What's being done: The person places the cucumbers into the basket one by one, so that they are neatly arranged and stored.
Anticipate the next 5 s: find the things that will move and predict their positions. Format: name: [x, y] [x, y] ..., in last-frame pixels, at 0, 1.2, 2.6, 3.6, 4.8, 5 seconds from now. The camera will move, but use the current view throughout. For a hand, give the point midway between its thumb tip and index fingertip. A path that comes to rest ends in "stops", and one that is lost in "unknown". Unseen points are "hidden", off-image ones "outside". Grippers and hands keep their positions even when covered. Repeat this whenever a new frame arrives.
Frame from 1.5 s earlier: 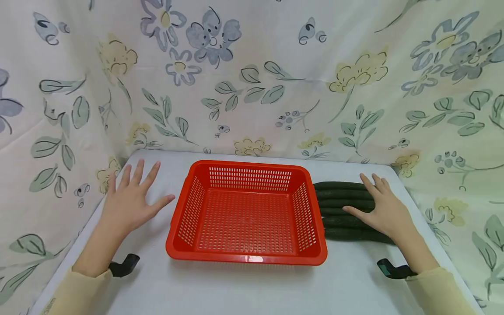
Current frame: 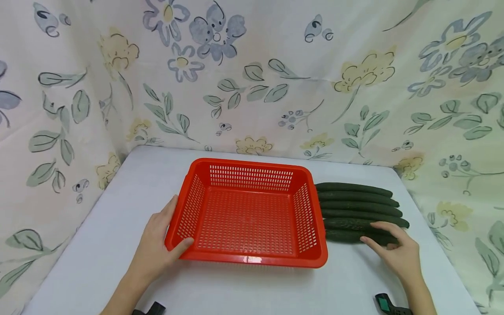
dark green cucumber: [361, 236] [363, 238] [365, 241] [367, 233] [364, 199] [358, 193]
right hand: [369, 234] [365, 245] [369, 243] [375, 236] [371, 202] [365, 197]

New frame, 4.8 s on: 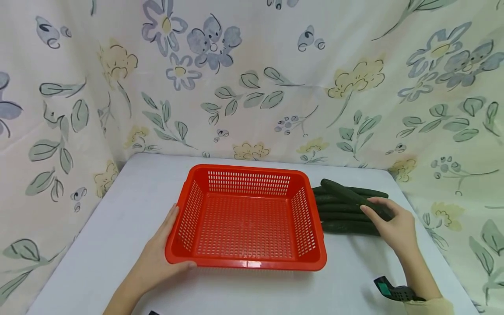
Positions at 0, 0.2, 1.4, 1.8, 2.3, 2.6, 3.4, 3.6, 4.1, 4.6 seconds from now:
dark green cucumber: [360, 200] [353, 195] [304, 165] [285, 157] [258, 155] [249, 157] [249, 181] [250, 185] [249, 192] [246, 195]
right hand: [367, 204] [361, 199] [312, 167] [293, 159] [265, 157] [255, 158] [246, 182] [246, 185] [244, 192] [244, 197]

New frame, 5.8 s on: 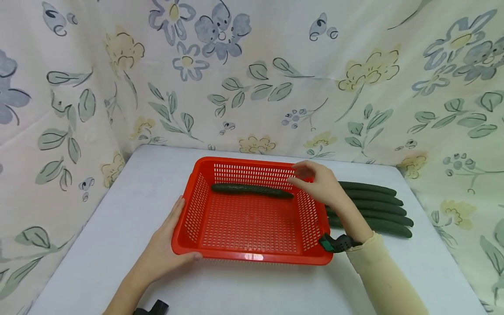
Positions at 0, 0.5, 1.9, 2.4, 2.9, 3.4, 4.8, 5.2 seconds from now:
dark green cucumber: [370, 224] [370, 224] [367, 224] [369, 225] [369, 224] [368, 224] [369, 206] [369, 198]
right hand: [290, 175] [349, 192] [366, 228] [367, 230] [368, 230] [370, 229] [375, 211] [375, 202]

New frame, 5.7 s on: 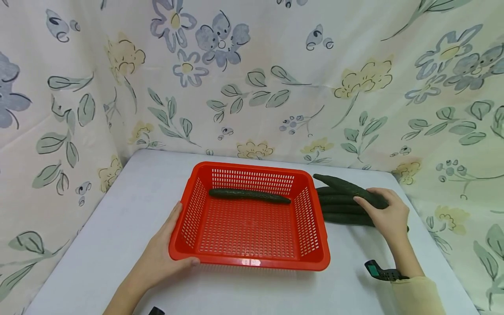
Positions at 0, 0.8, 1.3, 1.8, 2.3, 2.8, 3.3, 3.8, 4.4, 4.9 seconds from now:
dark green cucumber: [360, 192] [332, 174] [311, 164] [286, 156] [259, 159] [253, 170] [249, 189] [249, 195] [248, 202] [248, 202]
right hand: [363, 195] [337, 178] [315, 166] [289, 159] [262, 161] [252, 172] [248, 189] [248, 198] [249, 204] [250, 202]

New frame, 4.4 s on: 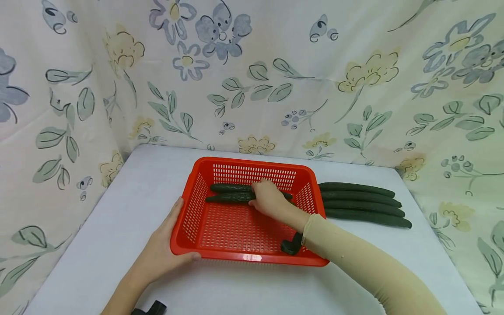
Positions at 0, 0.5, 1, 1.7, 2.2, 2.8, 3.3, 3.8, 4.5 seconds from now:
right hand: [250, 200] [252, 198] [262, 183] [316, 183] [345, 195] [363, 204] [366, 214] [367, 221] [366, 220]

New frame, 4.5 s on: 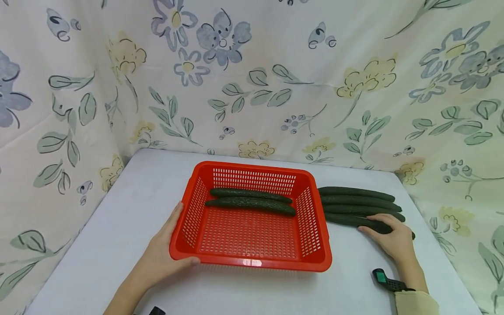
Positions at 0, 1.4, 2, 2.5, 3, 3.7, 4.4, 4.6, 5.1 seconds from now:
dark green cucumber: [369, 223] [368, 219] [369, 213] [366, 205] [361, 194] [342, 179] [312, 166] [305, 164] [281, 162]
right hand: [366, 224] [370, 220] [373, 216] [370, 208] [364, 196] [343, 179] [315, 167] [308, 165] [283, 163]

